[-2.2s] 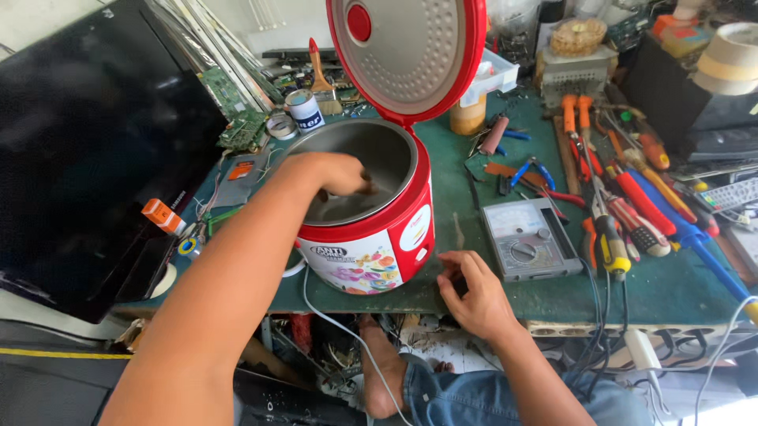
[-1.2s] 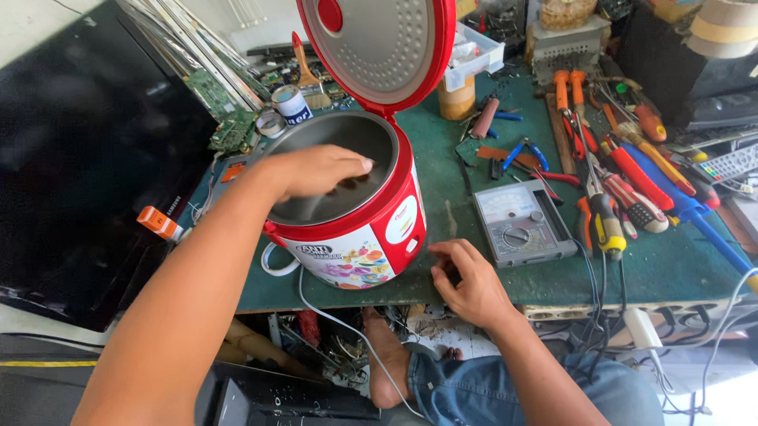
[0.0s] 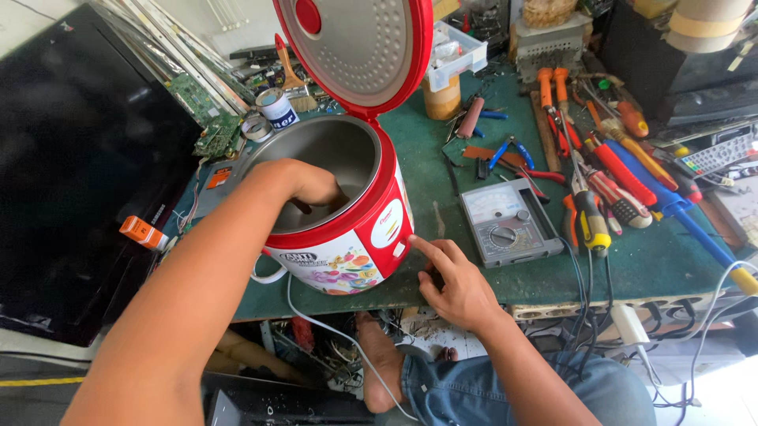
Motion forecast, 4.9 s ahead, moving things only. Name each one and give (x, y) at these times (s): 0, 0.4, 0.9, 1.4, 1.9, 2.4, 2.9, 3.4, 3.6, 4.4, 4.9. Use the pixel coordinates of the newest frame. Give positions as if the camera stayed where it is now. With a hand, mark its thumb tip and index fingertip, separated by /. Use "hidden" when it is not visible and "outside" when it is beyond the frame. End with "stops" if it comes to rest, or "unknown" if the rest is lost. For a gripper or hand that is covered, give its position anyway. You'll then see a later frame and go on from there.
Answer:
left hand: (352, 216)/(341, 214) (343, 218)/(343, 216) (356, 225)/(342, 210) (345, 226)/(337, 223) (361, 203)/(370, 215) (301, 235)/(315, 244) (349, 226)/(339, 228) (354, 228)/(342, 217) (353, 224)/(341, 217) (356, 202)/(358, 210) (251, 182)/(248, 182)
right hand: (426, 282)/(410, 243) (423, 282)/(410, 249) (418, 286)/(401, 254) (426, 281)/(415, 239) (427, 278)/(418, 243) (426, 278)/(418, 248) (422, 283)/(408, 257) (417, 287)/(400, 255) (419, 287)/(403, 253) (426, 278)/(418, 240) (407, 200)/(396, 170)

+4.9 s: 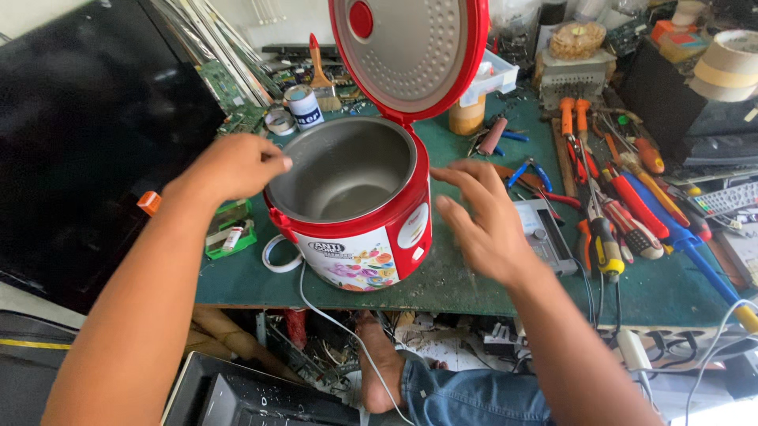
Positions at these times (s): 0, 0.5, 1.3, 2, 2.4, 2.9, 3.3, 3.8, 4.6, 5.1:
red and white rice cooker: (356, 222) (356, 222) (356, 222) (356, 222) (356, 222) (356, 222) (356, 222) (356, 222) (367, 214) (373, 209)
left hand: (287, 170)/(281, 169) (288, 172)/(267, 152) (354, 209)/(363, 204) (350, 230)/(364, 222) (361, 236)/(354, 223) (312, 151)/(314, 153) (282, 153)/(282, 162) (284, 130)/(286, 121) (321, 264)/(280, 233) (341, 295)/(297, 262)
right hand: (441, 203)/(432, 174) (413, 170)/(409, 167) (460, 264)/(452, 252) (427, 292)/(421, 257) (436, 292)/(431, 252) (452, 256)/(452, 225) (427, 175)/(415, 167) (440, 183)/(422, 180) (396, 121)/(403, 69) (424, 229)/(400, 168)

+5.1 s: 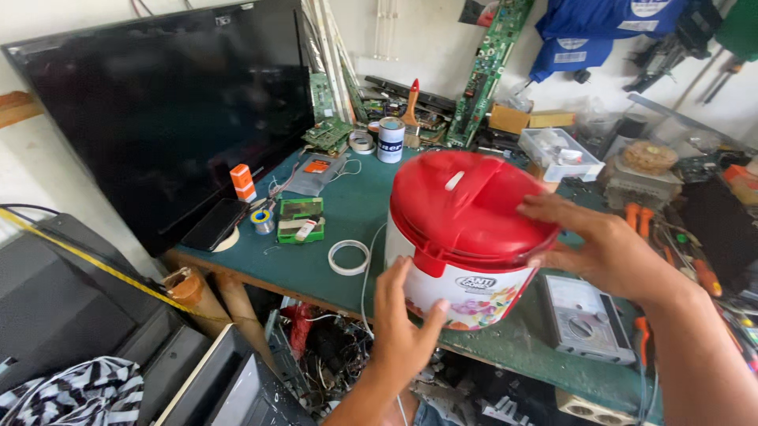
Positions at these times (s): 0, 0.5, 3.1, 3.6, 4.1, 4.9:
red and white rice cooker: (467, 243) (469, 243) (496, 233) (497, 236) (497, 236) (475, 236)
left hand: (443, 308)/(408, 266) (439, 281)/(425, 225) unknown
right hand: (536, 273)/(526, 215) (494, 294)/(493, 243) (584, 193)/(554, 177) (586, 186)/(550, 179) (626, 211)/(621, 172) (528, 336)/(519, 314)

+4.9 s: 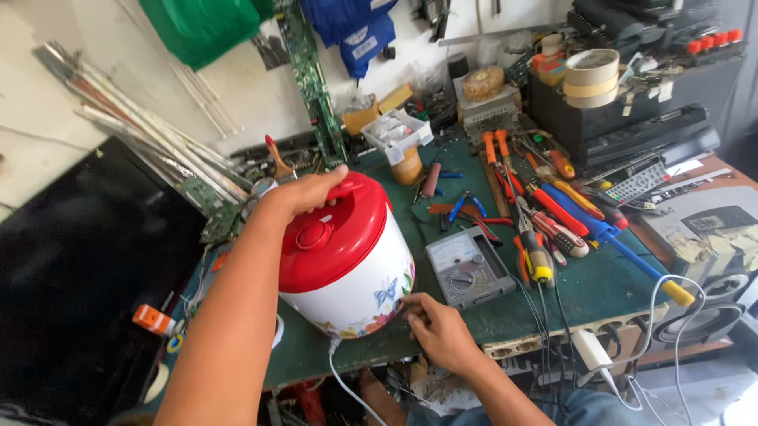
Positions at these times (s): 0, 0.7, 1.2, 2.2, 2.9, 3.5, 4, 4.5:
red and white rice cooker: (341, 257) (338, 251) (342, 252) (347, 258) (323, 267) (301, 273) stops
light grey power cord: (349, 391) (349, 391) (349, 391) (349, 391) (373, 396) outside (387, 392) (364, 419)
left hand: (348, 168)/(335, 190) (310, 148)/(321, 179) (336, 165)/(328, 193) (335, 175)/(309, 207) (288, 225)/(275, 213) (354, 404)/(377, 412) outside/(373, 419) (365, 397)/(377, 418)
right hand: (412, 321)/(402, 304) (415, 320)/(406, 310) (417, 320)/(408, 308) (418, 323)/(409, 313) (371, 413)/(378, 386) outside (486, 358)/(487, 364) outside

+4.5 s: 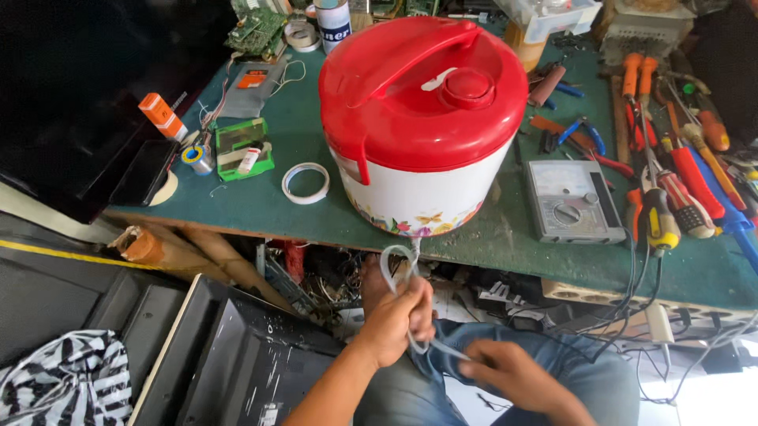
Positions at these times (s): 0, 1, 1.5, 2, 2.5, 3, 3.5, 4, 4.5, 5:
red and white rice cooker: (422, 128) (422, 128) (422, 128) (422, 128) (422, 128) (422, 128) (422, 128) (442, 123) (442, 161) (436, 142)
light grey power cord: (410, 302) (424, 273) (410, 275) (416, 280) (421, 270) (454, 271) (487, 265) (462, 239) (451, 236) (480, 300)
left hand: (421, 284)/(428, 306) (426, 285)/(435, 292) (437, 280)/(453, 261) (413, 234)/(422, 261) (405, 217)/(410, 248) (418, 223)/(413, 261) (420, 205)/(402, 194) (474, 188)/(460, 131) (469, 183)/(440, 136) (475, 181)/(454, 133)
right hand: (460, 372)/(473, 382) (478, 262)/(465, 268) (437, 328)/(437, 308) (424, 305)/(435, 311) (410, 288)/(411, 311) (454, 291)/(445, 308) (484, 257)/(465, 260) (444, 248)/(466, 253) (451, 249)/(463, 253) (457, 304)/(469, 315)

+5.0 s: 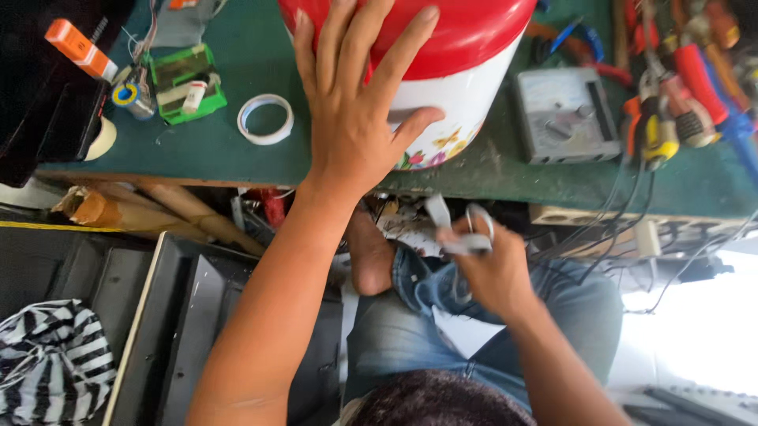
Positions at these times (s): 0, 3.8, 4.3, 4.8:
light grey power cord: (464, 234) hidden hidden outside

